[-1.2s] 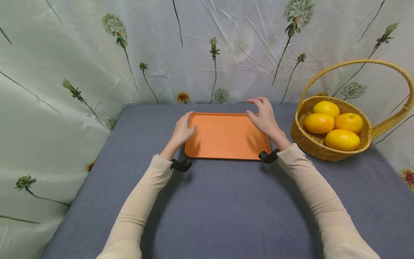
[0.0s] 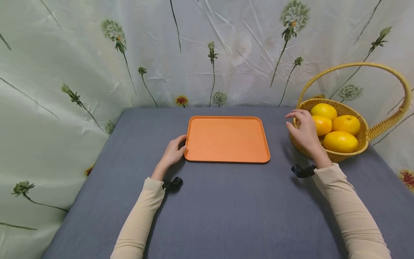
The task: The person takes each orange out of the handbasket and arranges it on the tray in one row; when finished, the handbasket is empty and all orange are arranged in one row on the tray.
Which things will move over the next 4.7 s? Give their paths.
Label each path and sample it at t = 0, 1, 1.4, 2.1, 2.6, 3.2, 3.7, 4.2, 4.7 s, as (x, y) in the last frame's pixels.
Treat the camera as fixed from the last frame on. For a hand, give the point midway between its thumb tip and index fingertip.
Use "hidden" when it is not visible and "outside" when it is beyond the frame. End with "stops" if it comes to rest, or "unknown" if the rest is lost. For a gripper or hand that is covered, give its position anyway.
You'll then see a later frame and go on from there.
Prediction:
orange: (320, 125) (320, 125) (320, 125) (313, 125) (313, 118) (310, 116) (299, 117) (287, 120) (263, 124)
right hand: (287, 120) (310, 124) (310, 127) (309, 125) (311, 118) (312, 113) (305, 113) (292, 112) (269, 117)

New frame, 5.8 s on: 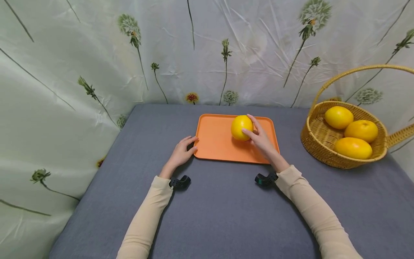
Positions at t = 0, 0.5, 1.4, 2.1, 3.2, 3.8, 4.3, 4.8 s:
orange: (242, 127) (227, 129) (213, 127) (204, 126) stops
right hand: (244, 121) (228, 121) (213, 121) (205, 122) (206, 122) (213, 121) (224, 122) (239, 123)

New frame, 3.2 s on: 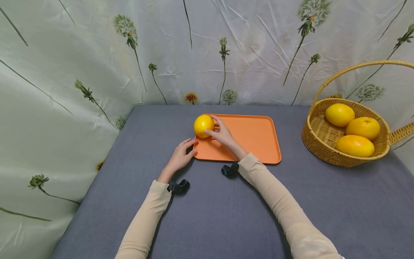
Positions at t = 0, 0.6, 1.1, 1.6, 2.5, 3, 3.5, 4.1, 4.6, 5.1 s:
right hand: (205, 122) (212, 121) (223, 122) (239, 123) (274, 123) (299, 125) (318, 128) (347, 127) (345, 137) (340, 143)

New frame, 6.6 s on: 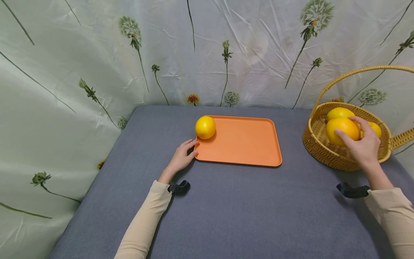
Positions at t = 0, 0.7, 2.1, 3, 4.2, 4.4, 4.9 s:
orange: (343, 132) (331, 127) (286, 125) (261, 126) (233, 128) (231, 129) (226, 130)
right hand: (343, 123) (334, 119) (290, 118) (265, 120) (234, 120) (230, 121) (226, 125)

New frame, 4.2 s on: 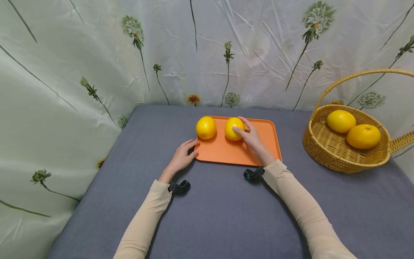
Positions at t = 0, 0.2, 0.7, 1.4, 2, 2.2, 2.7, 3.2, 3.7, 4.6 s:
orange: (235, 129) (233, 130) (227, 130) stops
right hand: (235, 121) (231, 121) (227, 125) (227, 126) (228, 128) stops

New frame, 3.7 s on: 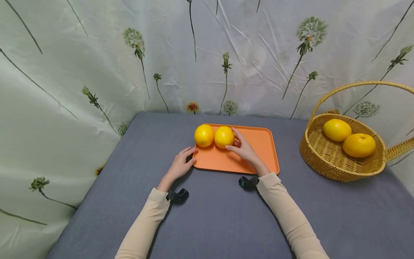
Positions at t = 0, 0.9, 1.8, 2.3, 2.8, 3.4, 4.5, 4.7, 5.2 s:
right hand: (227, 136) (228, 137) (232, 138) (245, 136) (261, 135) (290, 132) (349, 136) (355, 137) (357, 139)

